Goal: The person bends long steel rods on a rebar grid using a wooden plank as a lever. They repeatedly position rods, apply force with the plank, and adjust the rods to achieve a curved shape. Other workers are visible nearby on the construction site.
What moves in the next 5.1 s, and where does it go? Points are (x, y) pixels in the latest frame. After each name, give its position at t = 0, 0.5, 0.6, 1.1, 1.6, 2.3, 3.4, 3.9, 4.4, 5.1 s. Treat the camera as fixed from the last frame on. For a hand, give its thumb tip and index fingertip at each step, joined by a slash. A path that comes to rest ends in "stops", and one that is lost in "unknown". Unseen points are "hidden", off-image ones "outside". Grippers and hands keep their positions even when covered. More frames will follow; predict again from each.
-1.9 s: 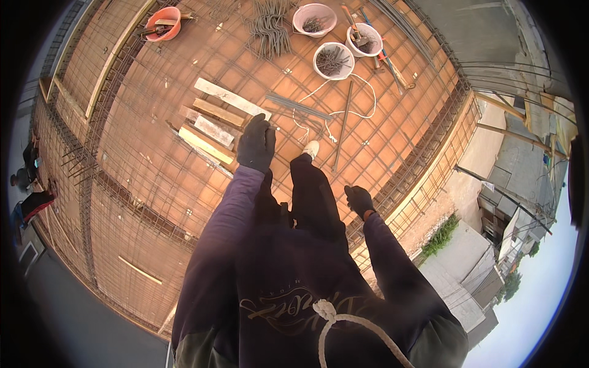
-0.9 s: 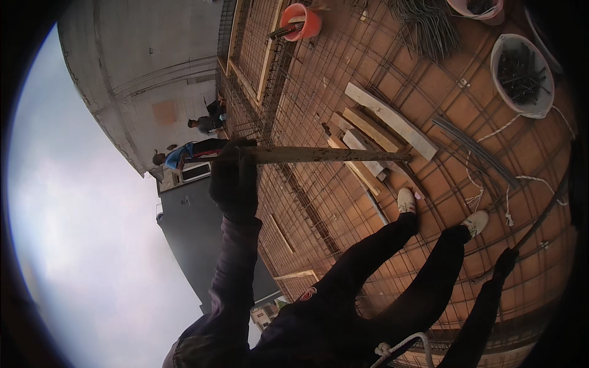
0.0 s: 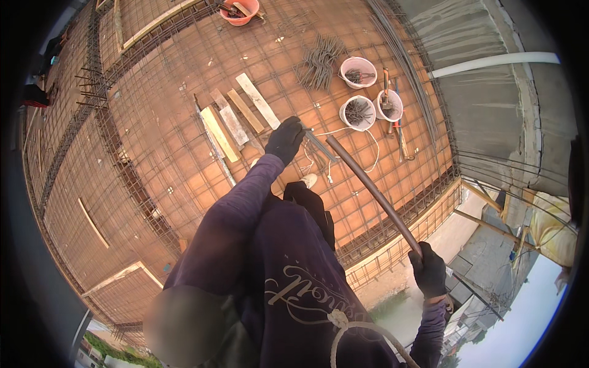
beige pipe with chipped paint: (261, 148) (277, 143) (277, 143) (275, 138) (273, 138) (282, 146) (276, 147) (273, 144) (269, 142) (249, 134)
rusty brown bending pipe: (382, 201) (402, 218) (407, 218) (407, 198) (404, 194) (412, 216) (404, 216) (393, 214) (369, 207) (318, 186)
short steel rod: (314, 134) (322, 156) (325, 157) hidden hidden hidden hidden hidden hidden hidden
left hand: (303, 133)/(300, 128) (317, 156)/(316, 154) (320, 158)/(319, 156) (317, 151)/(316, 148) (310, 151)/(309, 146) (331, 165)/(332, 160) (326, 164)/(330, 154) (308, 163)/(308, 158) (281, 164)/(282, 156) (237, 144)/(232, 138)
right hand: (412, 254)/(417, 248) (432, 263)/(446, 263) (436, 258)/(451, 259) (427, 225)/(447, 227) (428, 223)/(450, 225) (432, 246)/(450, 249) (427, 253)/(445, 255) (424, 245)/(444, 247) (414, 237)/(427, 239) (351, 196)/(360, 204)

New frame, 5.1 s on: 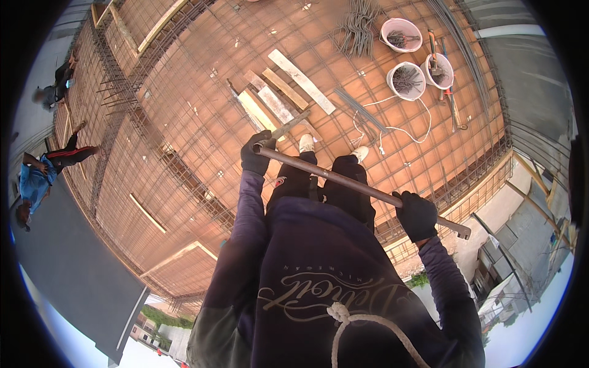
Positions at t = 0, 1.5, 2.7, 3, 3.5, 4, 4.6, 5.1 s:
beige pipe with chipped paint: (286, 128) (282, 117) hidden hidden hidden hidden (290, 130) (285, 116)
rusty brown bending pipe: (361, 189) (336, 136) (414, 112) (375, 110) (377, 147) (358, 133) (336, 143) (326, 146)
short steel rod: hidden hidden (308, 102) (309, 109) (288, 105) hidden hidden hidden
left hand: (275, 140)/(268, 134) (270, 116)/(265, 112) (293, 104)/(290, 96) (293, 109)/(290, 101) (273, 104)/(271, 97) (284, 110)/(283, 102) (283, 123)/(273, 117) (272, 118)/(265, 114)
right hand: (395, 196)/(404, 203) (364, 146)/(370, 150) (404, 152)/(407, 154) (375, 154)/(380, 159) (396, 182)/(404, 183) (386, 170)/(394, 171) (372, 167)/(379, 169) (354, 160)/(356, 161)

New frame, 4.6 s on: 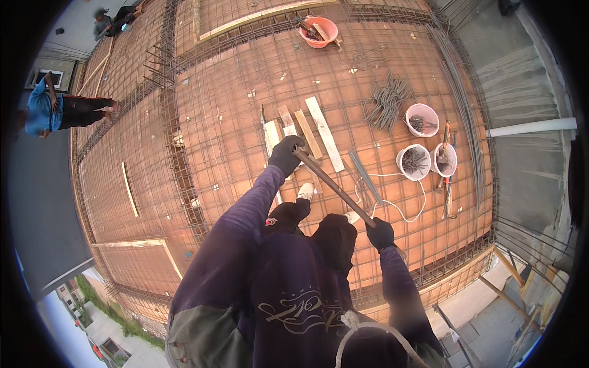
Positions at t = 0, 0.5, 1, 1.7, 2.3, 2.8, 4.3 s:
beige pipe with chipped paint: (310, 162) (310, 149) (320, 146) (324, 152) hidden hidden (365, 212)
rusty brown bending pipe: (341, 192) (332, 192) (340, 191) (380, 211) (364, 171) (390, 188) (469, 348)
short steel rod: hidden hidden hidden (334, 159) hidden hidden (453, 286)
left hand: (307, 154)/(301, 145) (299, 146)/(295, 140) (310, 144)/(305, 129) (328, 149)/(324, 143) (351, 203)/(355, 195) (356, 209)/(362, 198) (364, 241)/(370, 236)
right hand: (366, 223)/(371, 226) (351, 213)/(353, 215) (356, 211)/(358, 214) (386, 244)/(388, 249) (348, 209)/(350, 208) (368, 228)/(368, 226) (449, 324)/(441, 329)

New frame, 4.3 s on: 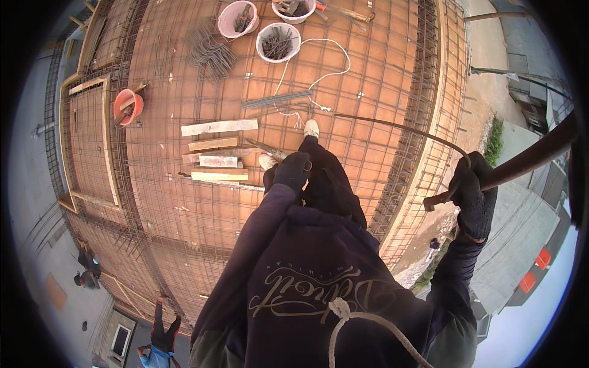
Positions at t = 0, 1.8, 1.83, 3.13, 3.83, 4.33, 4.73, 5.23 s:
beige pipe with chipped paint: (272, 152) (233, 167) (233, 167) (239, 181) (245, 170) (229, 179) (223, 182) (226, 177)
rusty brown bending pipe: (525, 162) (315, 86) stops
short steel rod: (396, 124) (283, 113) (283, 113) (283, 113) hidden hidden hidden hidden
short steel rod: hidden hidden hidden (308, 174) (281, 203) (247, 163) (249, 162) (252, 160)
left hand: (305, 164)/(303, 155) (212, 194)/(205, 201) (213, 194)/(206, 202) (242, 179)/(234, 170) (251, 171)/(242, 162) (261, 171)/(253, 160) (251, 166)/(248, 158) (257, 158)/(255, 154)
right hand: (457, 160)/(454, 174) (309, 98)/(310, 95) (306, 97)/(306, 95) (348, 192)/(348, 185) (356, 232)/(356, 220) (252, 197)/(252, 194) (248, 167)/(250, 160) (247, 181)/(262, 163)

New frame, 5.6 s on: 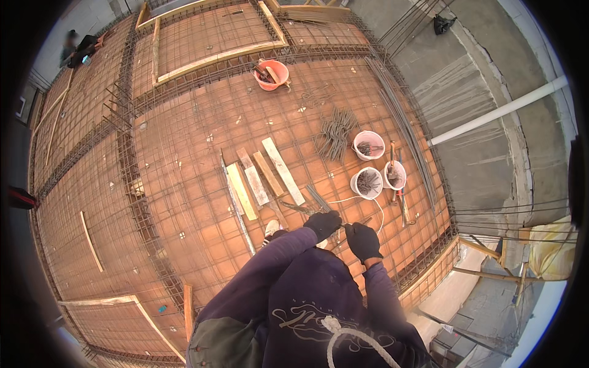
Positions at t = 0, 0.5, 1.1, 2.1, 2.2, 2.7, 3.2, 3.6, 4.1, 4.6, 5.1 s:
beige pipe with chipped paint: (301, 210) (297, 211) (296, 208) (290, 207) (289, 206) (291, 206) (294, 205) (300, 206) (316, 203) (352, 206) (320, 184)
rusty brown bending pipe: (361, 224) (361, 224) (361, 224) (361, 224) (361, 224) (361, 224) (361, 224) (361, 224) (361, 224) (361, 224) (340, 244)
short steel rod: (342, 226) (341, 223) (340, 219) (340, 205) (340, 204) (341, 205) (341, 211) (346, 217) (344, 216) (354, 218) (366, 169)
left hand: (337, 227)/(337, 224) (330, 229)/(331, 227) (331, 222)/(332, 219) (334, 212)/(334, 209) (334, 212)/(334, 209) (332, 211)/(333, 208) (335, 214)/(335, 211) (340, 219)/(340, 215) (338, 219)/(338, 213) (347, 212)/(352, 206) (350, 170)/(348, 161)
right hand: (346, 226)/(352, 232) (338, 230)/(341, 229) (343, 218)/(348, 227) (342, 207)/(347, 214) (342, 207)/(347, 211) (349, 198)/(340, 207) (357, 198)/(344, 212) (351, 211)/(348, 221) (349, 221)/(350, 218) (361, 224)/(359, 225) (325, 251)/(327, 255)

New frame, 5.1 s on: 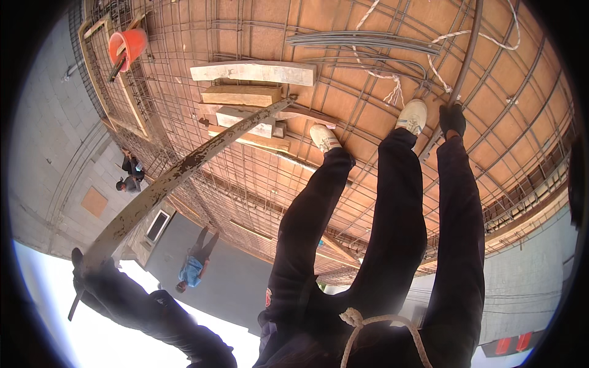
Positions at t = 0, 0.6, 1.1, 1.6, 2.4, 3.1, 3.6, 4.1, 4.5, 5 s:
beige pipe with chipped paint: (175, 175) (115, 237) (185, 266) (202, 269) (205, 256) (197, 256) (197, 249) (198, 257) (180, 264) (184, 258)
rusty brown bending pipe: (461, 78) (503, 235) hidden hidden hidden hidden hidden hidden outside hidden
short steel rod: (76, 302) (129, 249) (197, 314) (233, 339) hidden hidden hidden hidden hidden hidden
left hand: (90, 264)/(82, 252) (121, 244)/(112, 230) (197, 309)/(191, 292) (231, 326)/(224, 320) (240, 328)/(239, 319) (212, 326)/(208, 314) (214, 317)/(208, 304) (228, 320)/(220, 307) (205, 309)/(201, 295) (191, 305)/(188, 291)
right hand: (441, 107)/(450, 109) (461, 292)/(462, 288) unknown

